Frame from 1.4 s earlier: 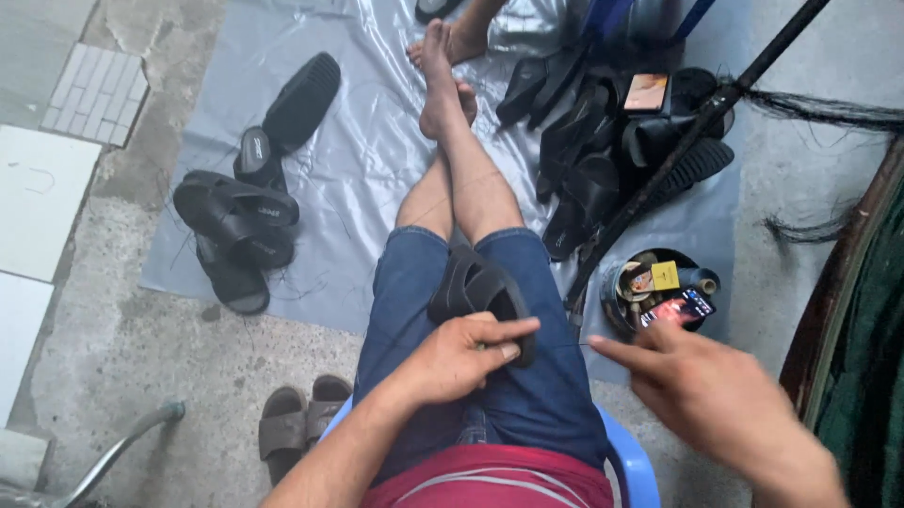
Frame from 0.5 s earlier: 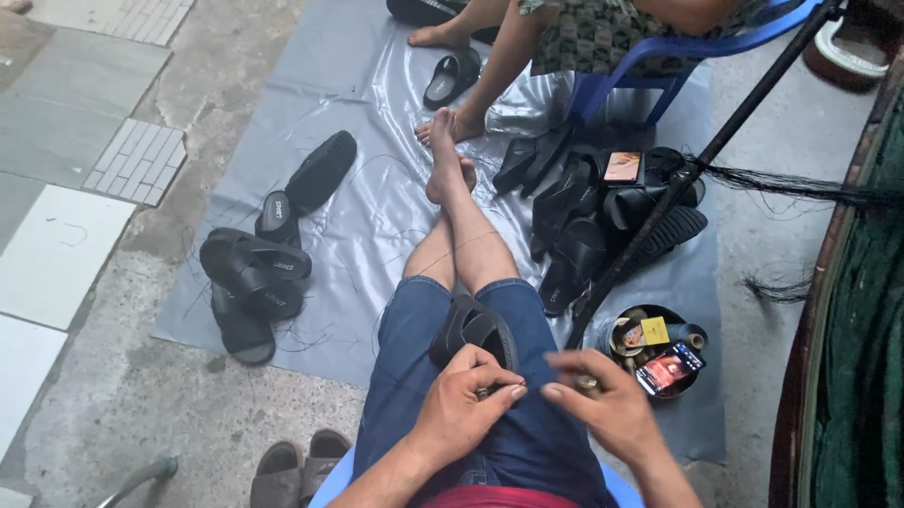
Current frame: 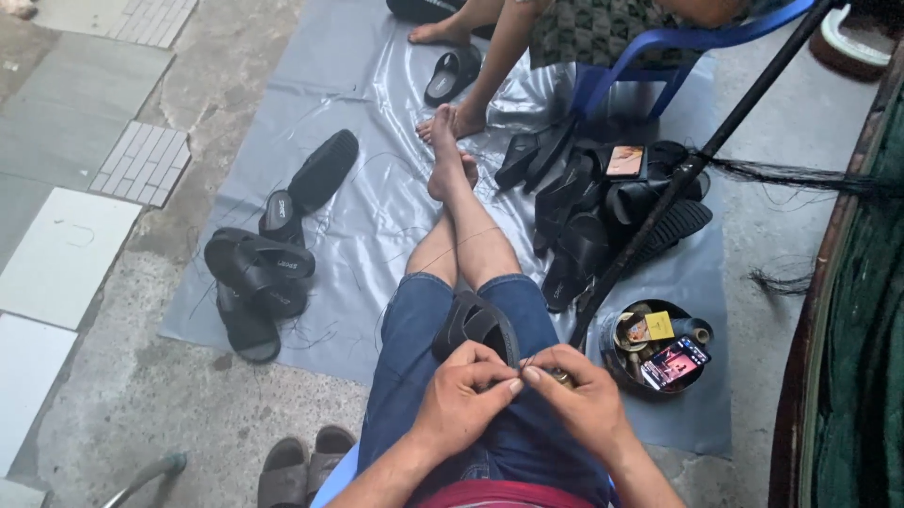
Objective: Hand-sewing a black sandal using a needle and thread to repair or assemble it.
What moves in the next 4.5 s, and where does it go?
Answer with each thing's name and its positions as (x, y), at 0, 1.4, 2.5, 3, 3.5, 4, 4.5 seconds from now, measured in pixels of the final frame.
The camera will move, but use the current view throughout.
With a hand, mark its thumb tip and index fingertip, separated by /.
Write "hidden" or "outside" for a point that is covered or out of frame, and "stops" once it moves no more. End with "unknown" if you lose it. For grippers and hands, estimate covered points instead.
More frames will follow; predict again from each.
sewing awl with brass-tipped handle: (557, 375) (807, 332) (567, 381) (551, 352) (527, 378) (533, 376) (541, 378)
black sewing thread: (520, 370) (492, 386) (515, 370) (514, 373) (514, 376) (513, 380) (521, 380)
left hand: (517, 382)/(519, 378) (463, 397)/(480, 389) (494, 371)/(501, 356) (452, 357)/(446, 317) (495, 389)/(493, 367) (511, 389)/(509, 381) (520, 387)/(520, 380)
right hand: (529, 373)/(525, 363) (439, 174)/(440, 124) (533, 382)/(525, 383) (556, 365)/(531, 351) (549, 397)/(515, 373) (551, 396)/(524, 371) (555, 394)/(532, 374)

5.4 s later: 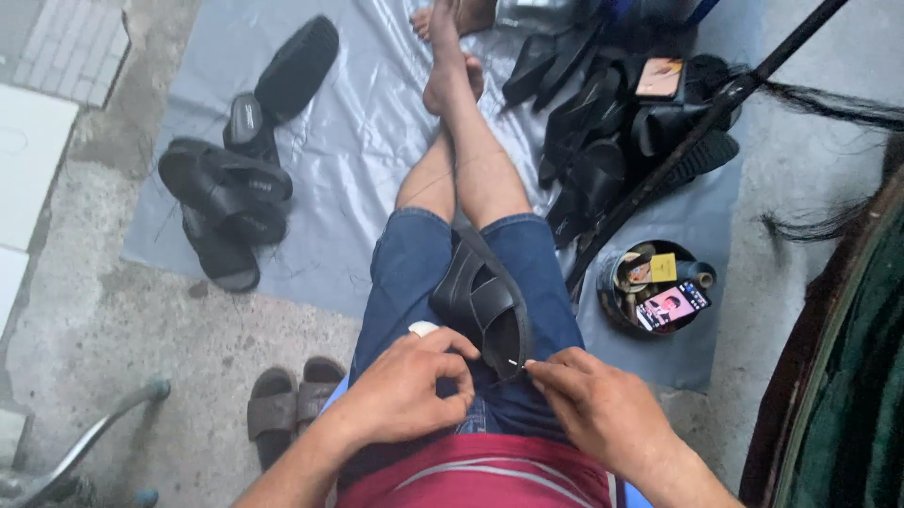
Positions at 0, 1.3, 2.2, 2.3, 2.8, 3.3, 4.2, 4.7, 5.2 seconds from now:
sewing awl with brass-tipped handle: (534, 368) (585, 358) (535, 393) (521, 387) (540, 379) (559, 370) (576, 381) (535, 367) (531, 371)
black sewing thread: (483, 364) (555, 352) (492, 387) (493, 383) (486, 368) (499, 384) (522, 374) (516, 377) (509, 381)
left hand: (466, 403)/(468, 404) (507, 360)/(538, 342) (487, 403)/(492, 334) (489, 391)/(492, 336) (464, 375)/(475, 363) (465, 400)/(478, 396) (495, 372)/(502, 338) (340, 294)/(326, 269) (506, 386)/(498, 373)
right hand: (539, 388)/(527, 367) (606, 397)/(578, 350) (509, 389)/(495, 382) (500, 388)/(497, 380) (867, 325)/outside (530, 369)/(528, 366) (540, 375)/(545, 391) (548, 393)/(523, 359) (554, 392)/(517, 364)

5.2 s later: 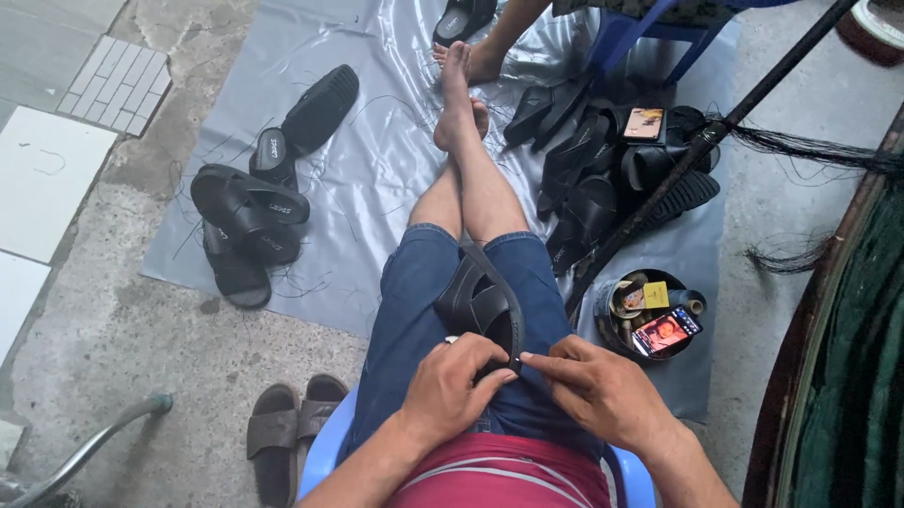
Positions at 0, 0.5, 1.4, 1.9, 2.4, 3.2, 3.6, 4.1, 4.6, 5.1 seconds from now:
sewing awl with brass-tipped handle: (534, 363) (538, 361) (538, 356) (539, 358) (540, 363) (567, 362) (542, 380) (566, 372) (587, 365) (648, 334)
black sewing thread: (514, 368) (520, 366) (523, 357) (514, 352) (522, 358) (545, 346) (499, 379) hidden hidden hidden
left hand: (511, 373)/(503, 362) (516, 370)/(513, 365) (521, 363)/(523, 359) (494, 374)/(498, 375) (507, 364)/(537, 341) (485, 389)/(498, 329) (488, 397)/(492, 332) (317, 315)/(324, 295) (465, 365)/(469, 335) (489, 393)/(497, 408)
right hand: (555, 382)/(521, 356) (560, 383)/(526, 354) (551, 374)/(528, 350) (548, 375)/(529, 354) (556, 389)/(533, 359) (545, 367)/(532, 370) (516, 382)/(502, 370) (787, 255)/(779, 257) (571, 361)/(556, 311) (620, 330)/(623, 296)

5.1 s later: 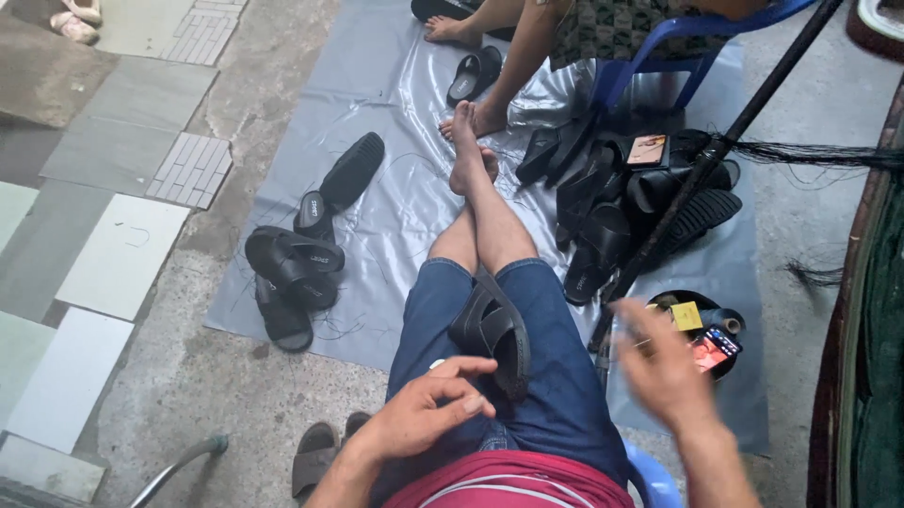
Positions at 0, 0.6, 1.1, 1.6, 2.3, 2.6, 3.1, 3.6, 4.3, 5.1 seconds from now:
black cross-strap sandal: (493, 332) (495, 331) (490, 334) (485, 329) (505, 353) (518, 343) (491, 358) (504, 338) (490, 349) (498, 355)
sewing awl with brass-tipped handle: (643, 344) (570, 381) (572, 382) (576, 364) (576, 390) (574, 361) (616, 328) (565, 369) (557, 370) (571, 375)
left hand: (479, 401)/(490, 417) (496, 402)/(503, 361) (504, 378)/(508, 360) (484, 412)/(477, 369) (503, 368)/(491, 332) (525, 340)/(511, 311) (350, 283)/(360, 289) (518, 367)/(499, 333) (486, 386)/(463, 329) (476, 369)/(487, 346)
right hand: (615, 342)/(616, 309) (539, 380)/(532, 378) (545, 378)/(542, 381) (553, 369)/(545, 335) (545, 386)/(541, 344) (548, 359)/(536, 337) (584, 314)/(580, 299) (538, 363)/(532, 335) (531, 365)/(522, 347) (542, 367)/(535, 353)

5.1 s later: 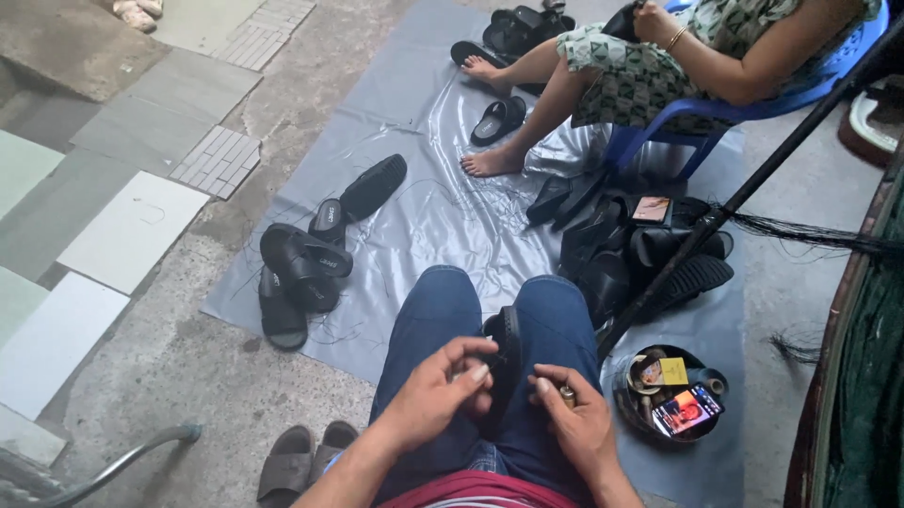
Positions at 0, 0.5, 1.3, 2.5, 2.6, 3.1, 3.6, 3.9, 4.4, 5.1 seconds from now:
black cross-strap sandal: (500, 364) (488, 366) (557, 346) (530, 324) (530, 324) (540, 329) (542, 323) (540, 321) stops
sewing awl with brass-tipped handle: (566, 394) (567, 391) (616, 361) (565, 326) (565, 326) (578, 333) (579, 331) stops
black sewing thread: (492, 361) (423, 354) hidden (492, 302) stops
left hand: (483, 368)/(495, 350) (373, 353)/(385, 337) (575, 370)/(582, 321) (541, 341)/(543, 305) (543, 340)/(546, 306) (558, 345)/(559, 309) stops
right hand: (540, 382)/(535, 369) (542, 385)/(535, 368) (628, 372)/(618, 352) (583, 341)/(558, 320) (584, 340)/(558, 320) (594, 351)/(571, 327) (594, 346)/(572, 327) (590, 341)/(570, 323) (598, 346)/(571, 325) (586, 339)/(568, 320)

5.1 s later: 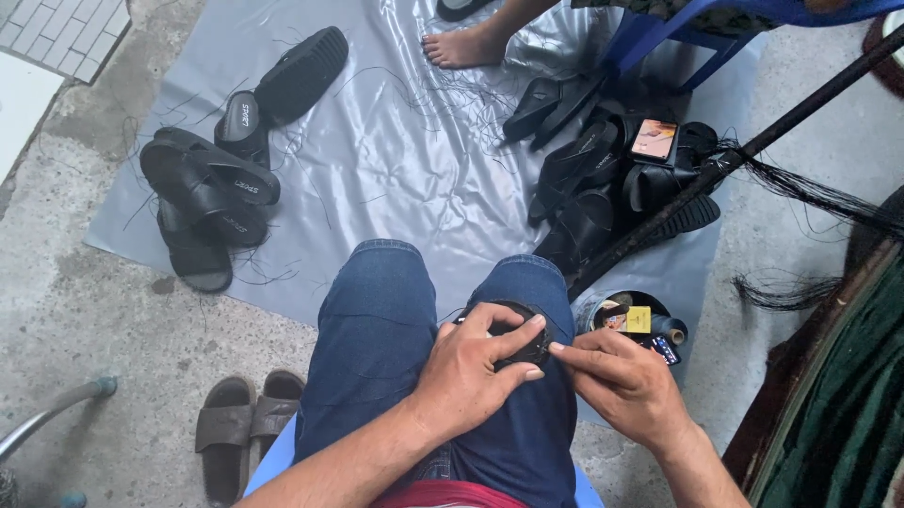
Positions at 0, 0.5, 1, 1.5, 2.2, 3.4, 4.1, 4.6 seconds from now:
black cross-strap sandal: (511, 333) (503, 343) (508, 342) (505, 347) (486, 378) (468, 384) (475, 381) (481, 377)
sewing awl with brass-tipped handle: (559, 353) (538, 354) (538, 363) (531, 365) (594, 355) (814, 369) (557, 371) (569, 375)
black sewing thread: (449, 313) (449, 313) (512, 372) (516, 370) (550, 339) (485, 359) (487, 363) (539, 350)
left hand: (536, 373)/(543, 325) (522, 384)/(500, 356) (513, 387)/(515, 377) (512, 388)/(525, 382) (508, 357)/(530, 347) (462, 370)/(464, 364) (451, 412)/(454, 419) (500, 401)/(495, 358)
right hand: (571, 366)/(552, 348) (552, 382)/(538, 353) (550, 386)/(534, 356) (546, 389)/(530, 362) (609, 405)/(586, 350) (842, 330)/(835, 333) (526, 369)/(530, 365) (534, 370)/(526, 366)

